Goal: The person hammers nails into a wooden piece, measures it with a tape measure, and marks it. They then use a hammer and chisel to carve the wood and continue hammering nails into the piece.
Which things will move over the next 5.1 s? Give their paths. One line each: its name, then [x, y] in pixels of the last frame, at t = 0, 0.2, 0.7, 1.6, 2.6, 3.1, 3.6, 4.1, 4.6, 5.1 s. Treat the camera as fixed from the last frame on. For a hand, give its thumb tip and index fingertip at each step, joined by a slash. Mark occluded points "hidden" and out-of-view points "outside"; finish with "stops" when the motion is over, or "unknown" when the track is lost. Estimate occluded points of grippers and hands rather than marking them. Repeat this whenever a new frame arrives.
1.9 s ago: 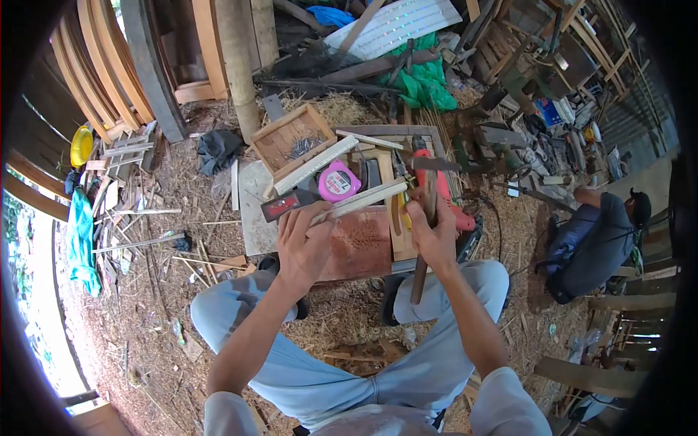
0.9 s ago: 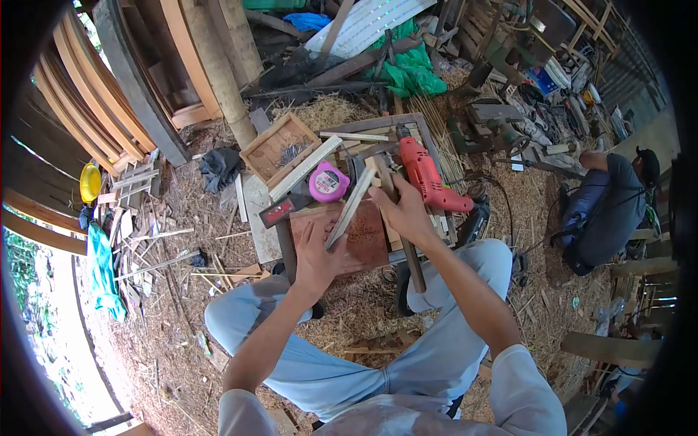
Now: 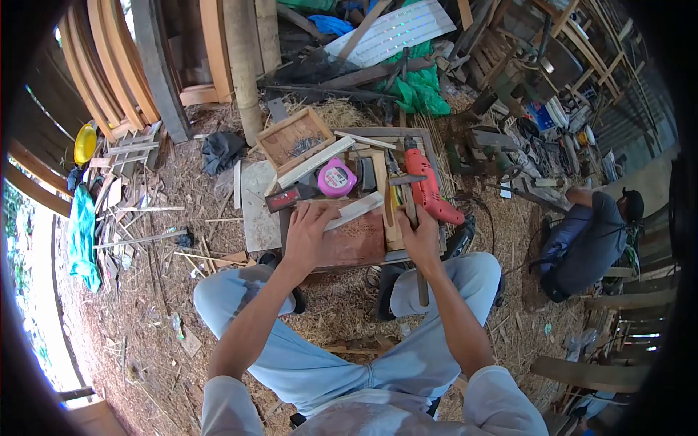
wooden-handled hammer: [410, 207] [410, 206] [408, 200] [405, 203] [420, 203] [393, 215] [404, 203] [431, 207] [427, 218] [465, 194]
pale stacked wooden strips: [349, 213] [351, 214] [358, 216] [342, 223] [352, 216] [351, 213] [347, 207] [313, 188] [315, 182] [343, 168]
left hand: [330, 229]/[334, 211] [334, 231]/[339, 212] [339, 225]/[347, 209] [303, 253]/[297, 242] [363, 218]/[358, 199] [359, 212]/[352, 193] [360, 212]/[354, 193] [257, 151]/[252, 130] [222, 155]/[213, 127] [261, 168]/[241, 131]
right hand: [401, 213]/[404, 209] [401, 212]/[402, 211] [391, 209]/[392, 203] [389, 203]/[391, 198] [424, 227]/[435, 219] [406, 232]/[420, 223] [406, 226]/[420, 214] [412, 223]/[410, 218] [393, 229]/[404, 203] [431, 188]/[443, 169]

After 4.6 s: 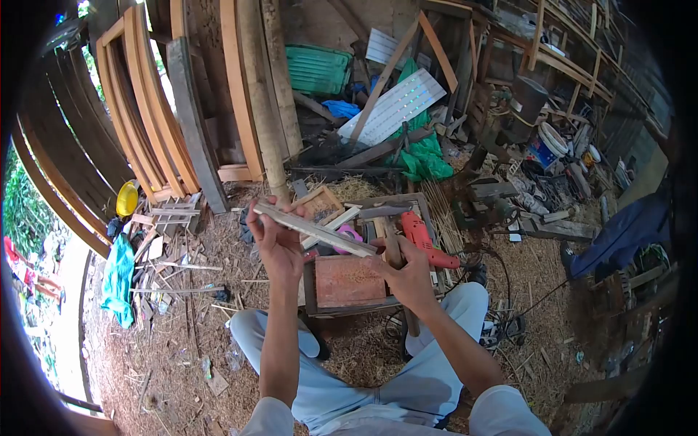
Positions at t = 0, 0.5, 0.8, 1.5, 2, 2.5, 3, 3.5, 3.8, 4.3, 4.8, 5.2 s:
wooden-handled hammer: [394, 251] [419, 230] [415, 204] [386, 247] [384, 236] [385, 235] [397, 249] [382, 255] [383, 253] [392, 249] stops
pale stacked wooden strips: [315, 230] [332, 221] [335, 214] [348, 274] [351, 272] [352, 271] [354, 272] [347, 268] stops
left hand: [261, 214]/[255, 198] [284, 223]/[271, 201] [289, 229]/[279, 213] [316, 254]/[316, 247] [315, 215]/[315, 214] [307, 203]/[306, 202] [361, 268]/[359, 262] [341, 264]/[339, 257] [338, 257]/[335, 253] stops
right hand: [368, 259]/[377, 243] [392, 229]/[399, 215] [390, 212]/[397, 195] [380, 253]/[385, 243] [372, 242]/[373, 239] [376, 242]/[378, 237] [392, 256]/[397, 254] [379, 263]/[384, 259] [377, 260]/[381, 254] [373, 259]/[381, 249] [379, 259]/[378, 244] [378, 256]/[380, 248]

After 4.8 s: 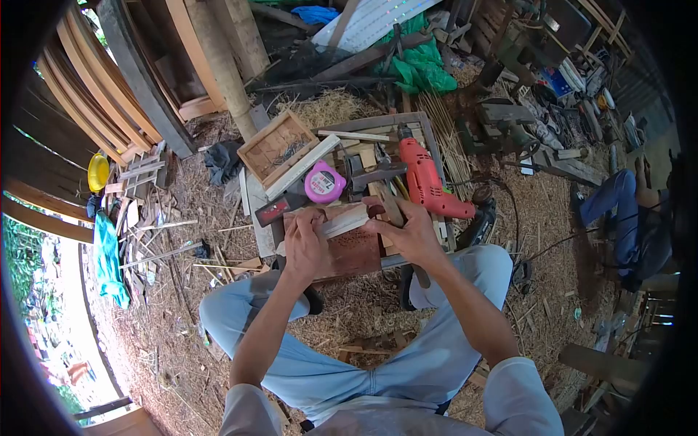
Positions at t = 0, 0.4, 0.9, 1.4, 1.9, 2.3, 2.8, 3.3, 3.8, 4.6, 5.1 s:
wooden-handled hammer: [392, 205] [394, 202] [396, 204] [394, 203] [393, 199] [377, 195] [381, 192] stops
left hand: [314, 215]/[312, 211] [313, 215]/[312, 209] [318, 215]/[315, 207] [321, 216]/[315, 207] [322, 215]/[317, 204] [330, 204]/[326, 198] [350, 207]/[347, 202] stops
right hand: [368, 222]/[367, 198] [367, 217]/[371, 200] [369, 214]/[373, 204] [367, 214]/[372, 207] [370, 208]/[374, 204] stops

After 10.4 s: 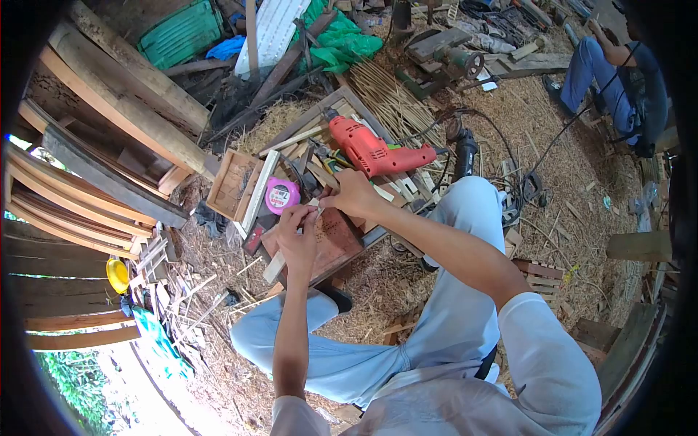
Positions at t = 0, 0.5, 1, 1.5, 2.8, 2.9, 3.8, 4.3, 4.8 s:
wooden-handled hammer: [327, 178] [325, 180] [336, 211] [338, 214] [337, 211] [336, 215] [337, 214] [339, 214] [352, 192]
right hand: [321, 202]/[330, 194] [323, 195]/[331, 185] [343, 222]/[346, 211] [346, 227]/[349, 212] [344, 223]/[351, 214] [344, 224]/[352, 214] [344, 225]/[353, 216] [347, 226]/[354, 216] [357, 209]/[365, 199]

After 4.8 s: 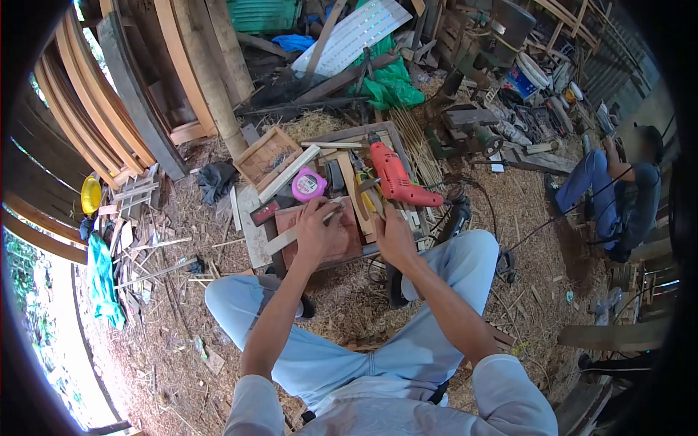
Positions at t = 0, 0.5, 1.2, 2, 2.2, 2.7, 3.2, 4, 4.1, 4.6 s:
wooden-handled hammer: [376, 203] [373, 206] [357, 215] [347, 223] [341, 221] [344, 225] [336, 228] stops
pale stacked wooden strips: [302, 229] [282, 230] stops
left hand: [336, 215]/[335, 205] [308, 223]/[312, 211] [304, 221]/[303, 213] [308, 223]/[307, 211] [303, 226]/[308, 214] [307, 225]/[307, 218] stops
right hand: [376, 217]/[384, 212] [373, 216]/[380, 214] [356, 227]/[357, 217] [349, 235]/[355, 222] [344, 236]/[352, 232] [338, 228]/[340, 235] [335, 231]/[340, 242] [335, 239]/[343, 232] stops

